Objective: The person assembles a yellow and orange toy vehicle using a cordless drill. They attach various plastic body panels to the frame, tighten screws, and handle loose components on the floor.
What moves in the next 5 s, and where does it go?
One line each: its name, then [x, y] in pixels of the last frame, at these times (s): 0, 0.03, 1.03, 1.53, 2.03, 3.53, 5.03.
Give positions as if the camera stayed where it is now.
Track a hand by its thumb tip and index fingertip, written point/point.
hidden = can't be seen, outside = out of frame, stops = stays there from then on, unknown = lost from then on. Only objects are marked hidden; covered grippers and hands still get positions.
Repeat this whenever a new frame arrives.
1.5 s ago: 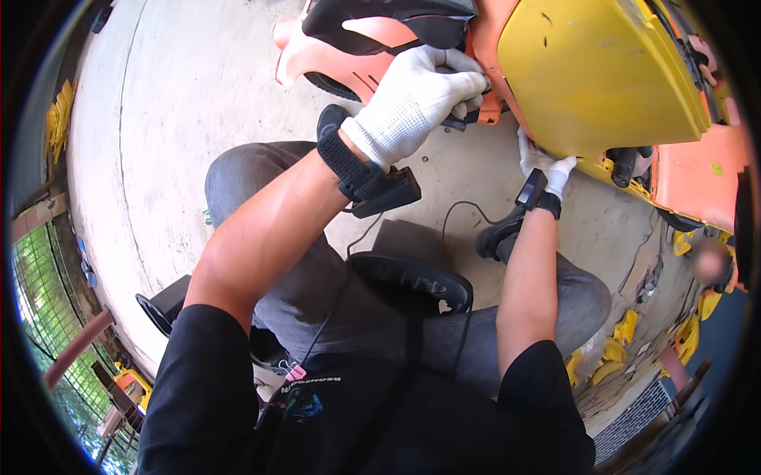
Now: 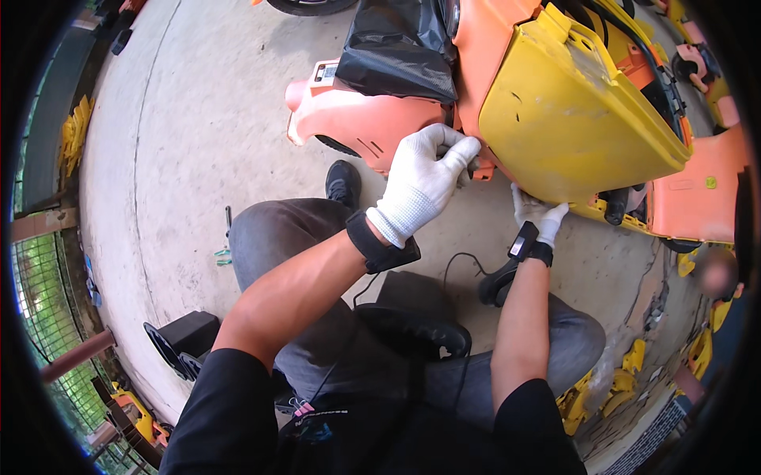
left hand: [473, 142]/[469, 154] [475, 143]/[470, 155] [469, 145]/[460, 144] [476, 148]/[461, 153] [478, 148]/[462, 151] [473, 141]/[459, 145] [469, 143]/[454, 139]

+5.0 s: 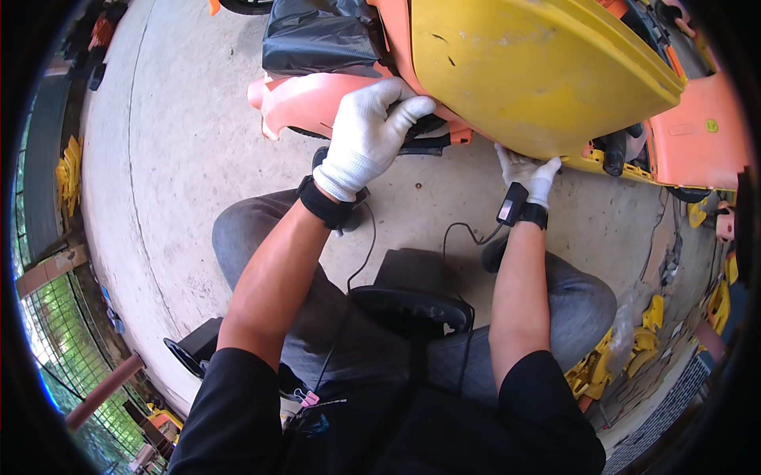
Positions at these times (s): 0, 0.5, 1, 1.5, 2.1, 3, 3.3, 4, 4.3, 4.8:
blue and black cordless drill: [616, 152] [616, 152] [616, 152] [616, 152] [616, 152] [616, 152] [617, 159] [702, 295] [600, 333] [409, 263]
left hand: [429, 106]/[414, 105] [432, 114]/[415, 108] [429, 108]/[415, 107] [484, 157]/[467, 147] [522, 142]/[484, 113] [510, 142]/[485, 110] [506, 149]/[482, 109] [515, 135]/[490, 127] [516, 137]/[489, 129] [522, 141]/[493, 126]
right hand: [557, 146]/[526, 135] [557, 146]/[527, 137] [559, 146]/[526, 136] [561, 150]/[527, 136] [559, 147]/[531, 133] [621, 136]/[629, 146] [612, 127]/[610, 130] [693, 262]/[693, 230] [581, 284]/[609, 262] [466, 257]/[482, 223]

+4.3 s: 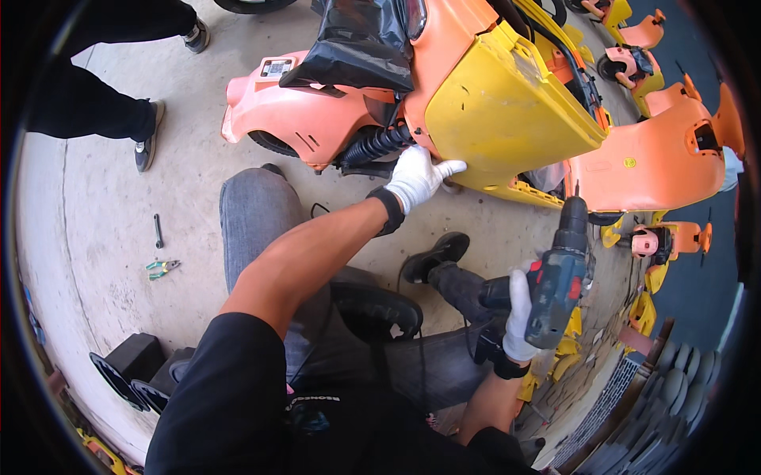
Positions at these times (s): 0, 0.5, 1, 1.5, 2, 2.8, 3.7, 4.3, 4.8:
blue and black cordless drill: [556, 279] [410, 249] [407, 239] [406, 236] [399, 235] [404, 235] stops
right hand: [521, 274]/[542, 256] [427, 258]/[443, 229] [434, 246]/[443, 223] [428, 244]/[437, 222] [422, 246]/[434, 225] [431, 246]/[441, 225] [429, 245]/[445, 219] [417, 245]/[435, 227] [431, 238]/[417, 232]

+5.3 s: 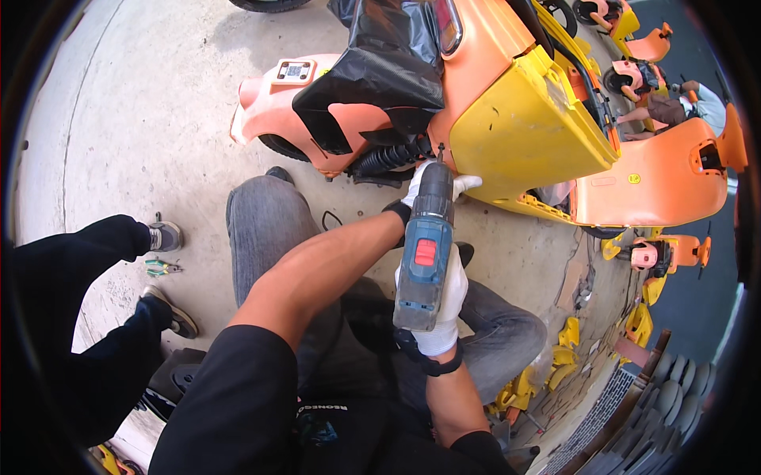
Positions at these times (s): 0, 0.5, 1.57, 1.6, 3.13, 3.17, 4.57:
blue and black cordless drill: [424, 252] [426, 250] [423, 243] [423, 244] [501, 262] [499, 257] [481, 246]
left hand: [480, 184]/[455, 171] [479, 183]/[458, 162] [479, 182]/[453, 173] [479, 182]/[453, 174] [464, 200]/[459, 208] [462, 198]/[457, 207] [439, 208]/[447, 204]
right hand: [436, 253]/[423, 247] [439, 250]/[424, 246] [446, 239]/[445, 239] [446, 240]/[446, 238] [490, 274]/[478, 265] [487, 269]/[476, 264] [472, 263]/[459, 266]

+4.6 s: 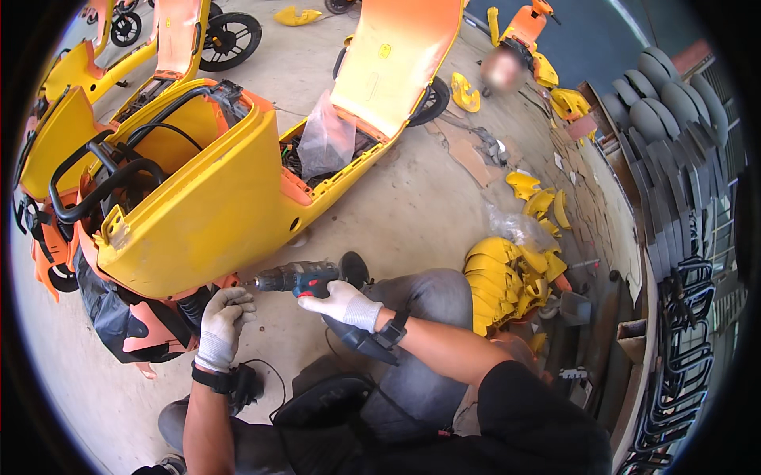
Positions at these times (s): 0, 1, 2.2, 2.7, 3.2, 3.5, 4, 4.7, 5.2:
blue and black cordless drill: [302, 279] [309, 278] [312, 276] [314, 274] [316, 274] [315, 280] [316, 283] [325, 280] [318, 289]
small dark screw: hidden hidden [252, 291] [252, 297] [254, 302] [258, 302] [263, 308] [276, 287] [275, 295]
left hand: [238, 303]/[243, 291] [236, 288]/[243, 295] [241, 293]/[250, 301] [244, 294]/[251, 311] [248, 294]/[252, 313] [252, 299]/[253, 313] [258, 307]/[257, 320] [271, 282]/[271, 296] [272, 291]/[268, 299]
right hand: [302, 302]/[313, 305] [311, 302]/[331, 301] [312, 300]/[335, 299] [314, 301]/[337, 294] [313, 301]/[339, 290] [314, 305]/[336, 295] [313, 308]/[328, 302] [323, 300]/[341, 301] [317, 306]/[332, 308]

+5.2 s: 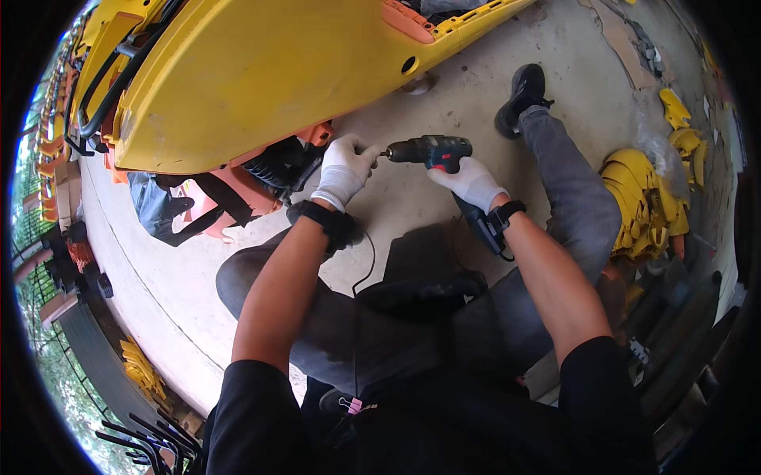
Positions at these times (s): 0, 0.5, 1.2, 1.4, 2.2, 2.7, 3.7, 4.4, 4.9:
blue and black cordless drill: [436, 152] [428, 150] [435, 144] [435, 140] [406, 138] [400, 137] [394, 137] stops
small dark screw: [379, 154] [380, 140] [390, 118] [390, 112] [366, 109] [362, 106] hidden hidden hidden
left hand: [377, 149]/[370, 158] [379, 125]/[377, 143] [337, 96]/[360, 95] [341, 96]/[365, 99] [345, 93]/[368, 99] [342, 92]/[363, 94] [344, 93]/[360, 96] [350, 119]/[355, 113] [353, 115]/[357, 106]
right hand: [431, 173]/[449, 177] [425, 169]/[439, 176] [427, 155]/[436, 170] [426, 151]/[434, 167] [400, 144]/[407, 160] [393, 149]/[400, 162] [386, 147]/[395, 168] stops

